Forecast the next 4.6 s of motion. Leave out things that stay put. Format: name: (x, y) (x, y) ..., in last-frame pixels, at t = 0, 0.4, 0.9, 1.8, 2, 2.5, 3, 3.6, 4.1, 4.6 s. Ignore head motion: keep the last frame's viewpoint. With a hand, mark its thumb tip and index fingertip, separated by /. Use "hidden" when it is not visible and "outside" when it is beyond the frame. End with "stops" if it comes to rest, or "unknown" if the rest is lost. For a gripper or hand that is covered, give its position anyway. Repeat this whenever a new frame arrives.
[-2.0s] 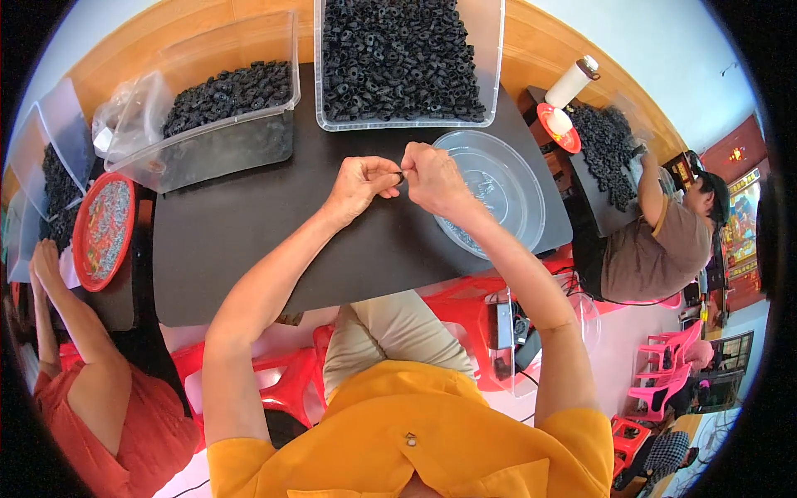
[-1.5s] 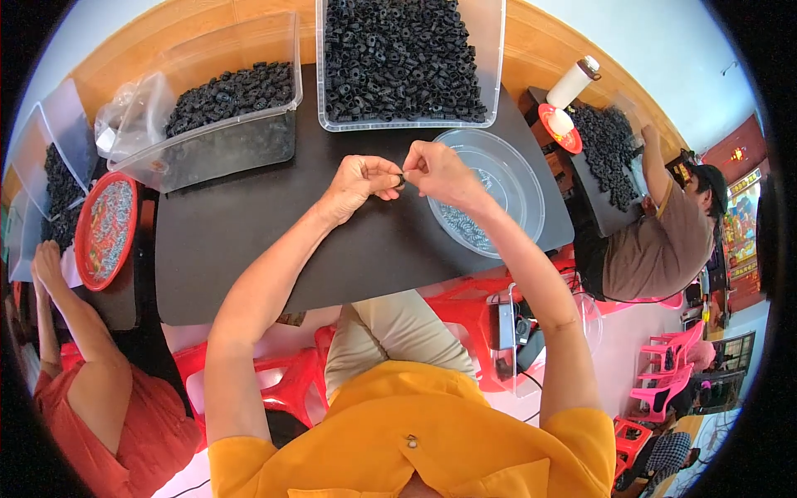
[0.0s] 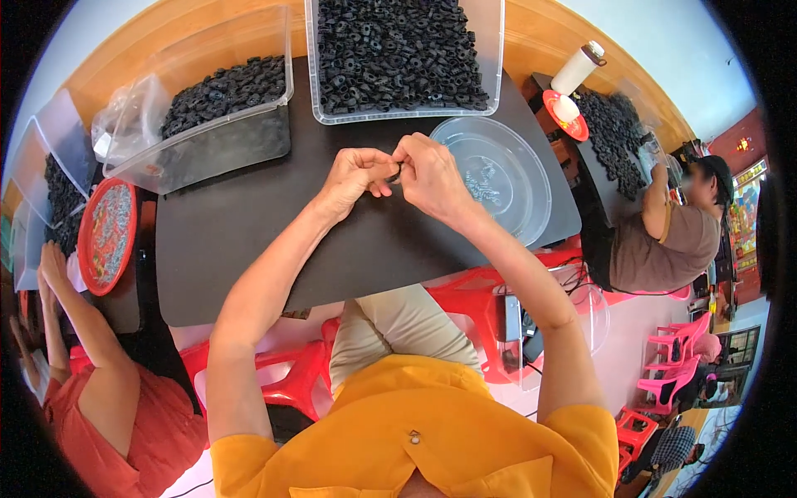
right hand: (410, 161)/(405, 158) (412, 160)/(404, 153) (413, 163)/(410, 161) (406, 157)/(407, 158) (410, 155)/(409, 155) (408, 166)/(408, 165) (403, 158)/(401, 159) (395, 174)/(392, 157) (393, 171)/(386, 161) (386, 178)/(382, 153)

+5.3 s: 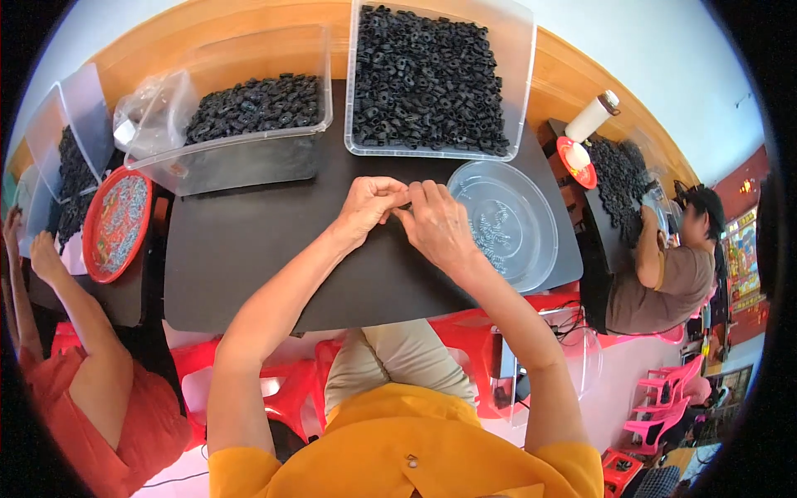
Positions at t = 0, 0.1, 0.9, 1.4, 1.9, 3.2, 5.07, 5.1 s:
left hand: (410, 193)/(410, 198) (404, 196)/(405, 198) (394, 200)/(397, 197) (391, 199)/(394, 198) (407, 199)/(408, 200) (408, 208)/(410, 199) (404, 197)/(405, 192) (407, 197)/(409, 192)
right hand: (402, 212)/(413, 197) (395, 213)/(401, 203) (393, 211)/(405, 202) (385, 213)/(378, 208) (403, 211)/(414, 201) (423, 200)/(417, 195) (408, 203)/(407, 191) (411, 203)/(410, 191)

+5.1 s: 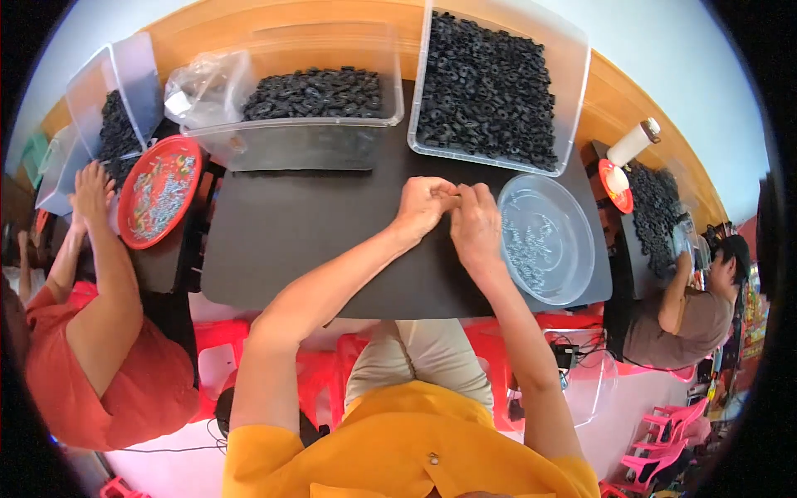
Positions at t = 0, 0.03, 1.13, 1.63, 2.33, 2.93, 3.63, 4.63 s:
left hand: (457, 200)/(458, 195) (460, 200)/(462, 195) (454, 192)/(454, 190) (461, 199)/(464, 210) (455, 183)/(465, 199) (462, 194)/(465, 207) (460, 192)/(462, 204) (463, 212)/(469, 208)
right hand: (460, 206)/(461, 194) (463, 206)/(464, 194) (455, 201)/(463, 188) (466, 211)/(473, 202) (463, 185)/(459, 165) (555, 128)/(547, 121) (547, 125)/(547, 117) (552, 214)/(550, 206)

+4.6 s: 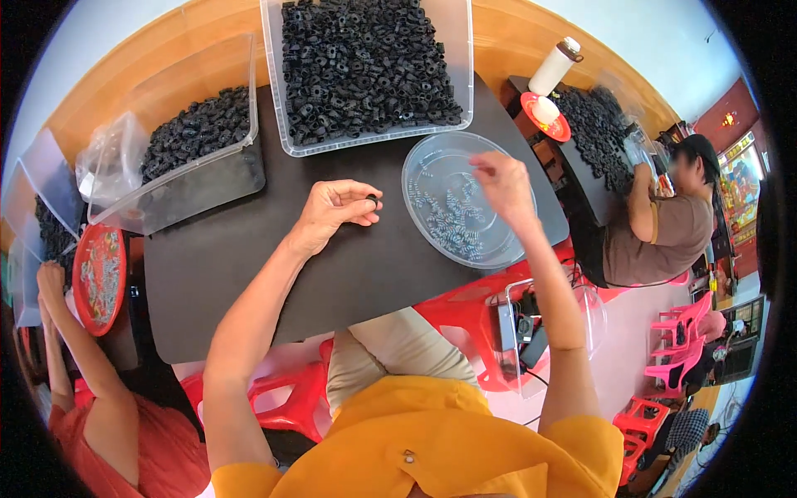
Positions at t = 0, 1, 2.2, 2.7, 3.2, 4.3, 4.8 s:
right hand: (478, 171)/(474, 163) (523, 152)/(522, 141) (429, 185)/(423, 180) (389, 196)/(387, 189) (385, 199)/(385, 195) (383, 54)/(383, 45) (400, 53)/(397, 44)

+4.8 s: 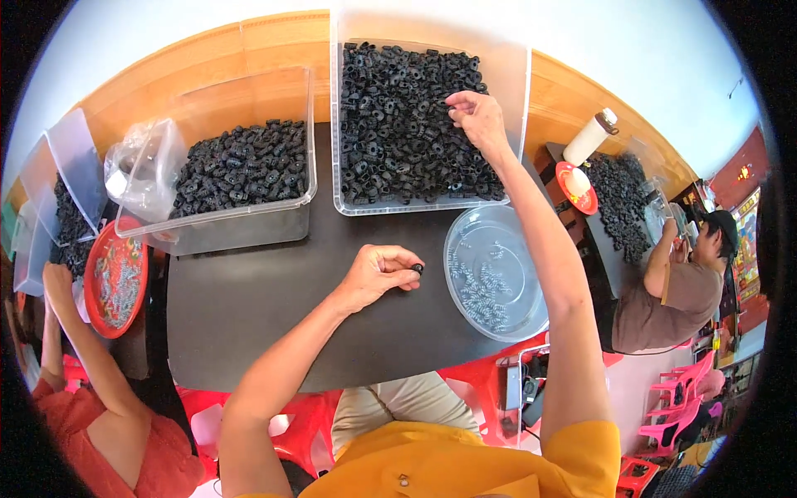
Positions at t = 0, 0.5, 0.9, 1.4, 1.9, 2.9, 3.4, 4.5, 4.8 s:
small black plastic part: (451, 107) (431, 229) (428, 262) (426, 261) hidden hidden hidden hidden hidden
small black plastic part: hidden hidden hidden hidden hidden hidden hidden (413, 137) (424, 255)
left hand: (415, 272)/(419, 267) (416, 261)/(421, 252) (418, 264)/(423, 255) (418, 266)/(421, 258) (414, 261)/(415, 255) (402, 256)/(406, 253) (397, 241)/(411, 236) (407, 244)/(415, 245) (407, 251)/(414, 246)
right hand: (451, 112)/(449, 102) (439, 230)/(431, 222) (435, 260)/(430, 253) (434, 261)/(432, 254) (426, 254)/(427, 252) (407, 265)/(401, 253) (381, 220)/(371, 204) (417, 144)/(412, 133) (429, 260)/(420, 248)

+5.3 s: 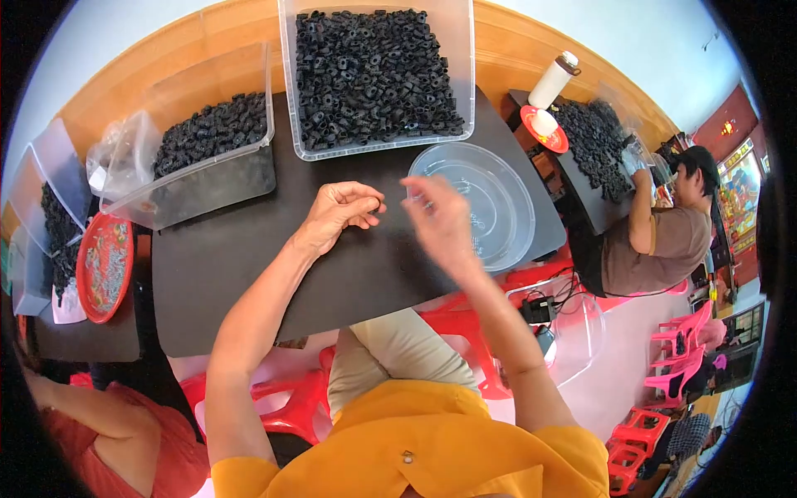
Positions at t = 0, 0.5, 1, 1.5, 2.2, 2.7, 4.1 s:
small black plastic part: hidden hidden hidden hidden hidden (382, 62) (403, 187)
right hand: (412, 202)/(410, 185) (474, 178)/(474, 177) (403, 198)/(403, 193) (394, 204)/(397, 201) (391, 68)/(387, 64) (384, 64)/(383, 58) (408, 185)/(402, 180)

